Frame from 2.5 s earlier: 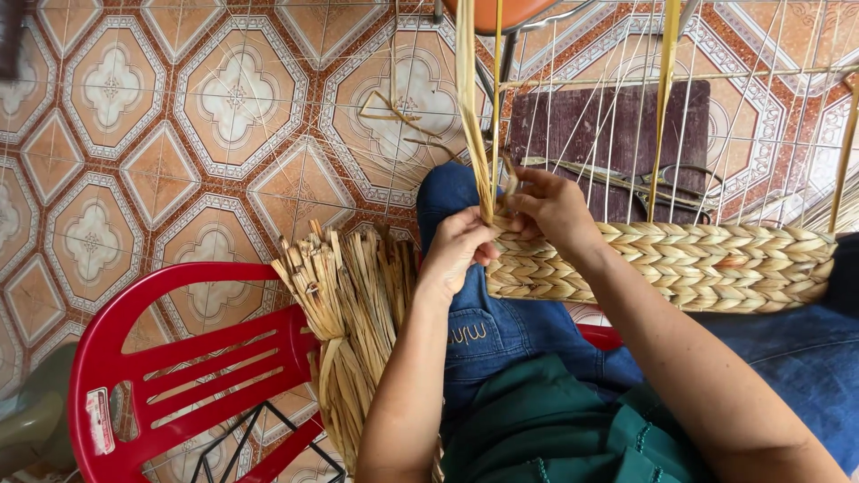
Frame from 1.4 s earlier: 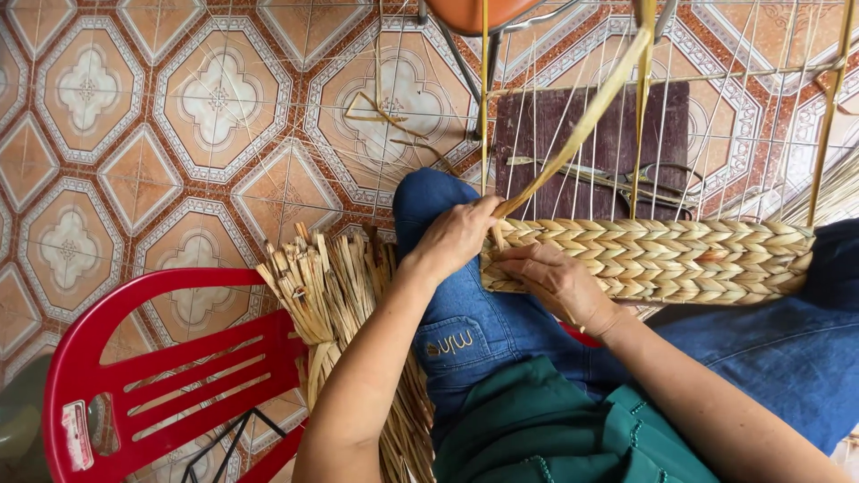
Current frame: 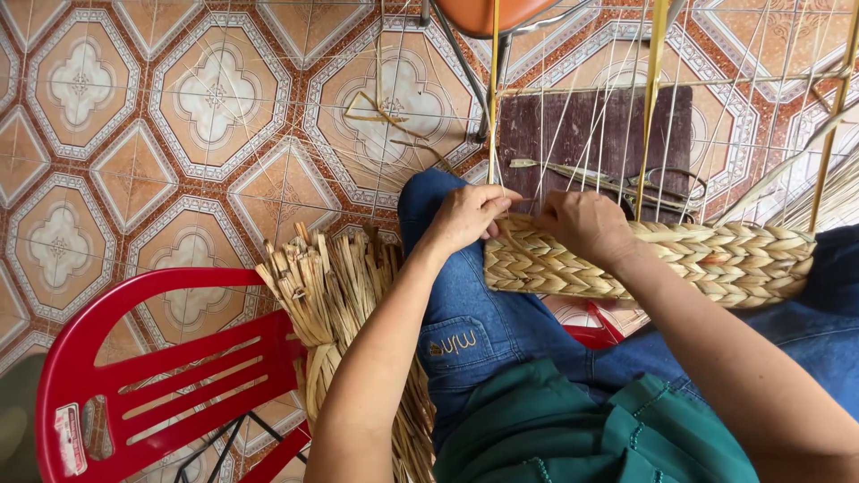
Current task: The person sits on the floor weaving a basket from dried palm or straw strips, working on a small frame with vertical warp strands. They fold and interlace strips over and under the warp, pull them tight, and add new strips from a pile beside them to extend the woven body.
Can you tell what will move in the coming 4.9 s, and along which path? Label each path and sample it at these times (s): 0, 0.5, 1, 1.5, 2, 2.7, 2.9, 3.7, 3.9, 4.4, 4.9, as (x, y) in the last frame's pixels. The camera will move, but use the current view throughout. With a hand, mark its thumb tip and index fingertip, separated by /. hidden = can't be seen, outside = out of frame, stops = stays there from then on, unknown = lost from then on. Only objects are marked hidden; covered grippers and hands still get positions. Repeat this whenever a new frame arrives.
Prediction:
long pale straw strip: (758, 188) (770, 185) (775, 185) (773, 212) (733, 271) (726, 272) (735, 231) (659, 133) (753, 142) (776, 191) (776, 191)
short tan straw strip: (523, 248) (567, 250) (589, 219) (534, 144) (561, 215) (588, 211) (564, 219) (584, 247) (575, 218) (584, 223) (597, 178)
left hand: (508, 198)/(518, 197) (506, 197)/(516, 197) (507, 201)/(507, 198) (515, 204)/(516, 200) (531, 205)/(539, 202) (532, 209)/(533, 190) (536, 213)/(537, 209) (536, 211)/(536, 205) (542, 214)/(547, 210) (541, 200)/(533, 188) (555, 209)/(549, 206)
right hand: (537, 217)/(556, 214) (534, 225)/(540, 213) (538, 225)/(534, 222) (537, 195)/(536, 197) (570, 219)/(595, 214) (553, 252)/(562, 242) (579, 211)/(592, 210) (603, 177)/(585, 184) (601, 201)/(600, 183) (609, 242)/(636, 236) (587, 198)/(586, 191)

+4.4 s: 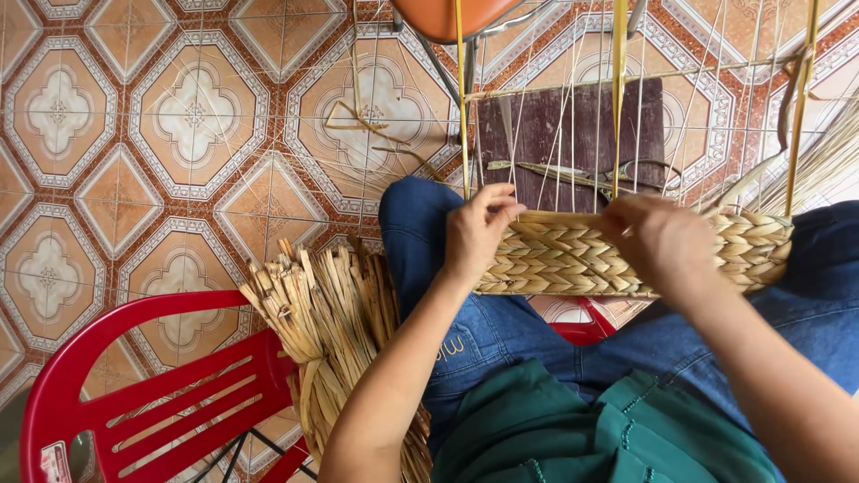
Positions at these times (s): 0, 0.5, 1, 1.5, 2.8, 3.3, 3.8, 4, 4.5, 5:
woven straw basket on a wire frame: (627, 215) (629, 213) (629, 215) (631, 211) (619, 209) (614, 211) (610, 210) (608, 213) (602, 220) (622, 213)
long pale straw strip: (745, 181) (745, 181) (733, 193) (719, 207) (625, 259) (618, 257) (708, 297) (709, 296) (702, 290) (702, 290)
short tan straw strip: (564, 219) (571, 174) (549, 205) (551, 218) hidden hidden hidden hidden hidden hidden
long tapered tan straw strip: hidden hidden hidden hidden hidden (351, 310) (364, 320) (349, 289) (490, 187) (558, 214)
left hand: (519, 199)/(509, 188) (534, 207)/(528, 205) (532, 205)/(539, 201) (510, 187)/(507, 178) (370, 277)/(364, 274) (341, 255)/(344, 254) (364, 261)/(363, 258) (321, 237)/(321, 240) (485, 207)/(481, 193) (534, 207)/(530, 197)
right hand: (589, 237)/(616, 229) (561, 195)/(560, 188) (548, 197)/(557, 194) (576, 219)/(604, 220) (641, 255)/(642, 244) (634, 224)/(643, 221) (569, 239)/(568, 229) (569, 241)/(566, 231) (517, 196)/(509, 168) (751, 178)/(750, 163)

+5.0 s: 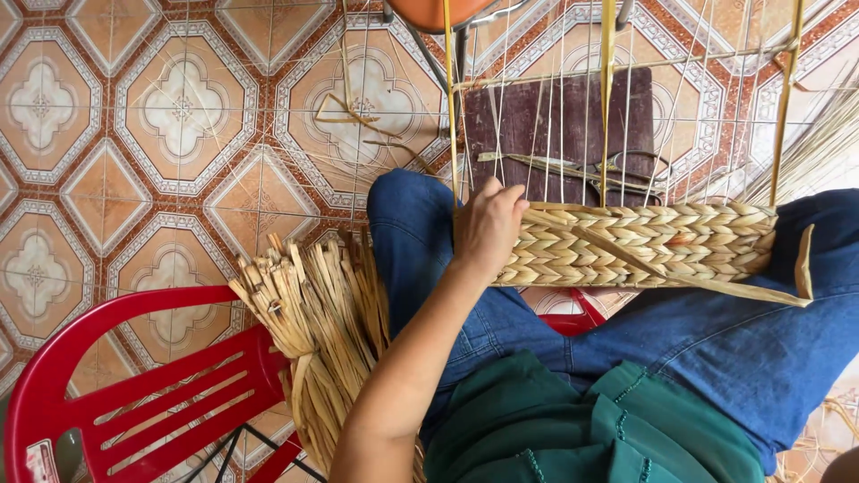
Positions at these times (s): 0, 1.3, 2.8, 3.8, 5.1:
long pale straw strip: (698, 282) (732, 227) (753, 196) (726, 211) (747, 297)
long tapered tan straw strip: (550, 207) (592, 207) (650, 258) (707, 184) (730, 214)
left hand: (527, 200)/(523, 191) (530, 197)/(533, 192) (538, 176)/(535, 171) (550, 197)/(550, 188) (564, 179)/(553, 175)
right hand: (741, 168)/(740, 152) (583, 218)/(594, 211) (614, 208)/(636, 191) (581, 173)/(578, 168) (614, 259)/(620, 234)

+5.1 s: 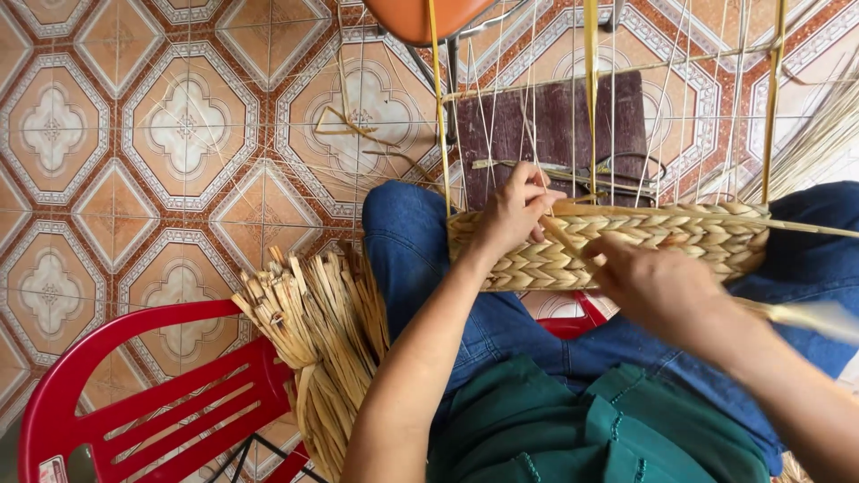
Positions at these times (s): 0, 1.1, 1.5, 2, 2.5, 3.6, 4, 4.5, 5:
long pale straw strip: (738, 303) (660, 129) (783, 205) (788, 209) (763, 190) (773, 193) (791, 203) (710, 257) (719, 244)
long tapered tan straw strip: (718, 220) (655, 289) (661, 294) (668, 290) (795, 208) (567, 66) (624, 135) (686, 178) outside
left hand: (552, 190)/(542, 185) (562, 199)/(558, 197) (571, 196)/(578, 190) (547, 185)/(544, 177) (590, 206)/(584, 200) (578, 201)/(583, 196) (531, 197)/(534, 183) (458, 214)/(443, 193) (462, 215)/(444, 194)
right hand: (603, 268)/(609, 243) (600, 172)/(581, 171) (638, 202)/(643, 191) (641, 211)/(662, 200) (609, 197)/(616, 182) (604, 164)/(603, 164) (679, 194)/(678, 188) (756, 216)/(759, 225) (779, 224)/(784, 221)

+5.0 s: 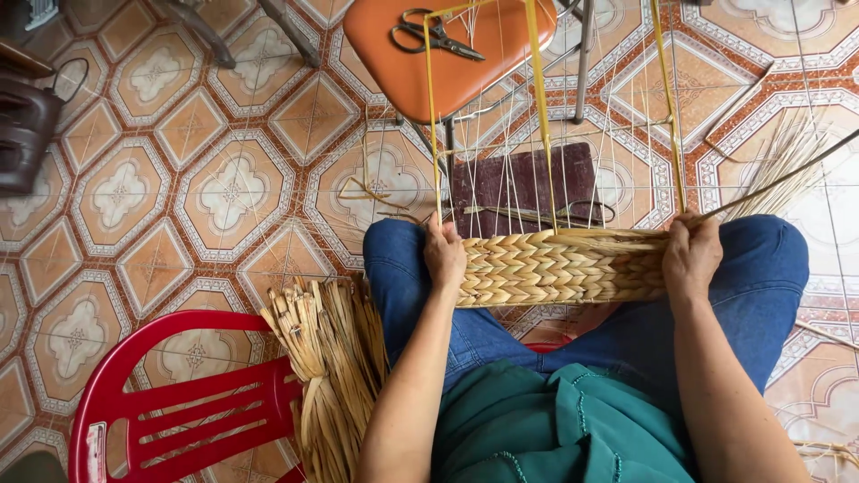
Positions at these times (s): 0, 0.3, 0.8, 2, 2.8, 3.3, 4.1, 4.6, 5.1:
woven straw basket on a wire frame: (564, 219) (558, 219) (548, 224) (546, 211) (543, 217) (545, 211) (546, 215) (549, 207) (551, 214)
long pale straw strip: (644, 241) (642, 244) (629, 249) (607, 246) (605, 199) (579, 128) (691, 230) (671, 203) (667, 254)
long tapered tan straw strip: (752, 197) (752, 204) (726, 220) (698, 199) (715, 152) (687, 167) (698, 237) (606, 179) (599, 119)
left hand: (448, 227)/(434, 211) (443, 233)/(433, 216) (442, 238)/(424, 212) (435, 237)/(429, 212) (536, 224)/(546, 222) (541, 208)/(541, 209) (550, 206)/(560, 205) (563, 214)/(560, 218) (556, 210)/(558, 211)
right hand: (680, 221)/(684, 220) (678, 223)/(680, 222) (669, 226)/(672, 219) (638, 250)/(648, 243) (639, 172)/(639, 168) (552, 204)/(558, 201) (595, 216)/(612, 214) (582, 203)/(579, 196) (587, 193)/(582, 199)

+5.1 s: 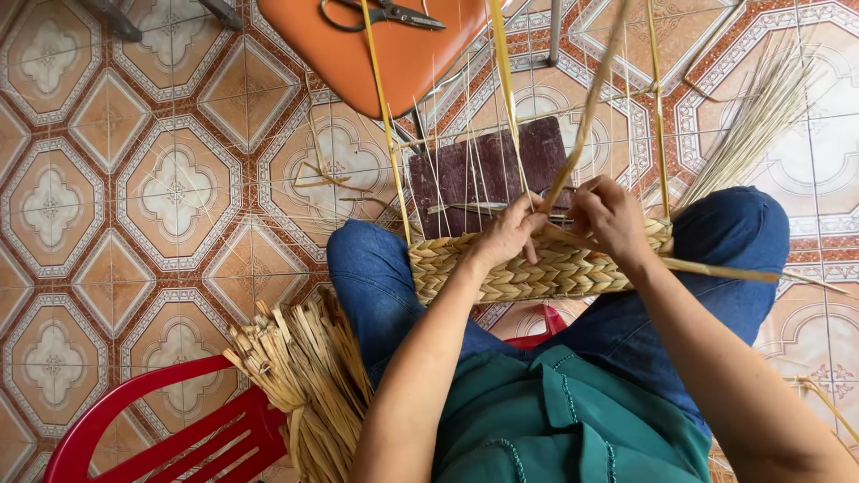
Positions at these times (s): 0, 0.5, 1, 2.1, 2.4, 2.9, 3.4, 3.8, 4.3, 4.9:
long pale straw strip: (678, 266) (707, 198) (715, 255) (641, 170) (679, 207) (684, 211) (689, 193) (612, 241) (643, 246) (675, 229)
long tapered tan straw strip: (588, 114) (661, 249) (723, 217) (707, 272) (740, 257) (725, 242) (641, 122) (643, 101) (732, 203) (736, 200)
left hand: (543, 215)/(545, 214) (557, 202)/(562, 202) (550, 199)/(543, 193) (560, 205)/(562, 205) (572, 208)/(575, 206) (562, 203)/(558, 174) (570, 201)/(564, 206) (569, 200)/(570, 196) (582, 199)/(586, 200) (595, 212)/(590, 191)
right hand: (578, 193)/(573, 198) (587, 213)/(604, 201) (589, 236)/(603, 222) (596, 191)/(583, 196) (602, 210)/(623, 200) (602, 232)/(614, 217) (600, 206)/(597, 202) (606, 184)/(600, 193) (607, 213)/(632, 207) (626, 221)/(631, 213)

